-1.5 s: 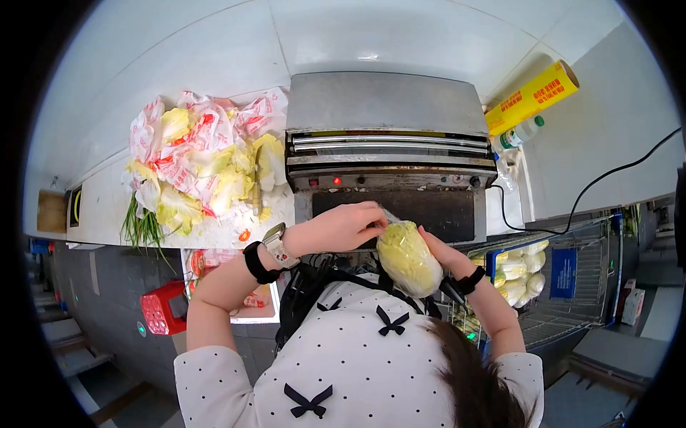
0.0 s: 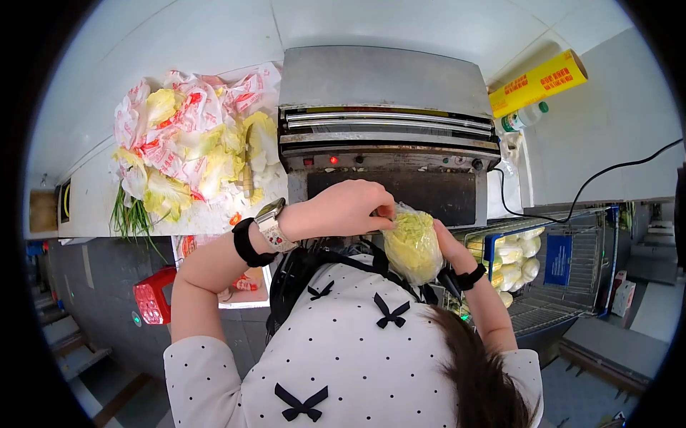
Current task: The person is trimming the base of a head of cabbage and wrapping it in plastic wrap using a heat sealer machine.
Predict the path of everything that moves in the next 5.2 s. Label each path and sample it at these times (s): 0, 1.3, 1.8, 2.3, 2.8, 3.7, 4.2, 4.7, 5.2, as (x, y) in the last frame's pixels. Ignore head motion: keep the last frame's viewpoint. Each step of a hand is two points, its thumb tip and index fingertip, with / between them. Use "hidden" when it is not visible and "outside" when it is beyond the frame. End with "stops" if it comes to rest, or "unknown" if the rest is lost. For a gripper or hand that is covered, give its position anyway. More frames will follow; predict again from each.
plastic-wrapped napa cabbage: (413, 247) (412, 255) (419, 273) (417, 270) (402, 266) (405, 261) (397, 265) (402, 270) (400, 263)
left hand: (385, 226)/(385, 216) (400, 250)/(374, 240) (393, 273)/(360, 268) (377, 229)/(323, 230) (446, 177)/(422, 175) (426, 233)/(430, 241) (423, 217)/(413, 239) (372, 282)/(411, 249) (379, 263)/(415, 242)
right hand: (420, 217)/(400, 220) (423, 229)/(399, 229) (432, 287)/(398, 234) (420, 292)/(389, 242) (413, 290)/(389, 238) (438, 224)/(401, 222) (441, 205)/(407, 234) (422, 315)/(442, 247) (408, 299)/(443, 240)

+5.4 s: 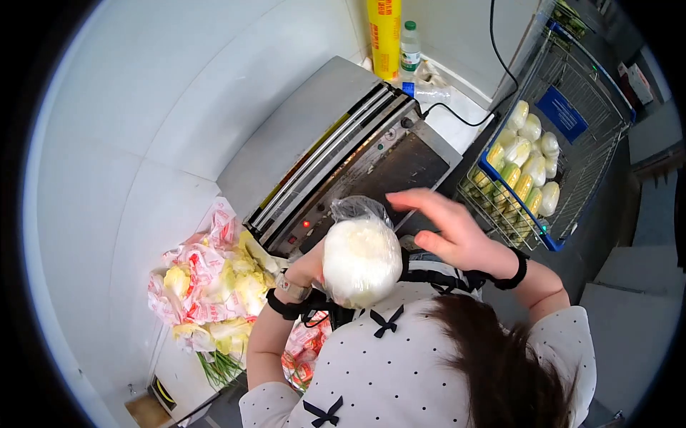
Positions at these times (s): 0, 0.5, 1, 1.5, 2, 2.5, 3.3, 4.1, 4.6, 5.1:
plastic-wrapped napa cabbage: (361, 263) (362, 288) (372, 283) (376, 275) (370, 277) (368, 269) (369, 269) (382, 275) stops
left hand: (354, 262)/(377, 230) (336, 317)/(376, 251) (348, 311)/(382, 254) (354, 269)/(380, 246) (360, 261)/(380, 250) (353, 244)/(371, 243) (335, 248)/(358, 231) (351, 242)/(388, 233) (380, 242)/(400, 252) (373, 232)/(380, 215)
right hand: (407, 243)/(396, 193) (387, 258)/(387, 247) (368, 199)/(371, 194) (400, 198)/(365, 173) (384, 130)/(380, 119) (391, 219)/(396, 217) (380, 259)/(398, 245) (379, 250)/(398, 235) (350, 173)/(364, 173) (342, 172)/(356, 172)

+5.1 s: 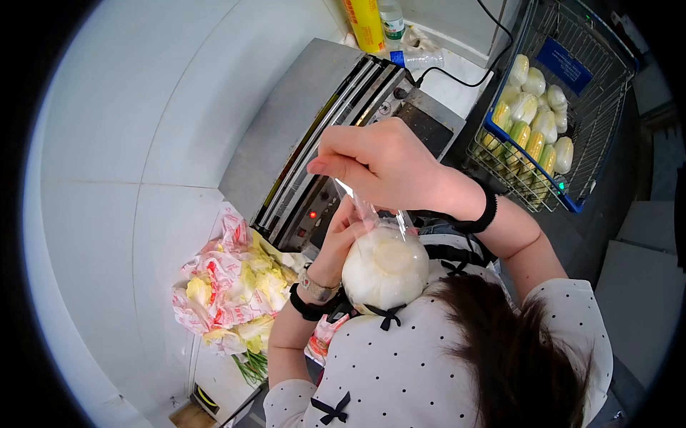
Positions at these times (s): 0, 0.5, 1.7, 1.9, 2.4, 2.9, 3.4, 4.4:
plastic-wrapped napa cabbage: (385, 270) (384, 262) (384, 264) (385, 265) (386, 268) (384, 270) (353, 228) (470, 216)
left hand: (371, 222)/(378, 201) (353, 213)/(380, 211) (354, 227)/(366, 219) (353, 227)/(360, 219) (336, 227)/(329, 211) (344, 230)/(392, 228) (331, 188)/(360, 185) (399, 143)/(460, 175)
right hand: (315, 169)/(332, 166) (338, 134)/(350, 135) (361, 165)/(374, 179) (359, 187)/(372, 198) (347, 226)/(358, 230) (391, 234)/(394, 223) (368, 164)/(348, 178) (502, 201)/(474, 197)

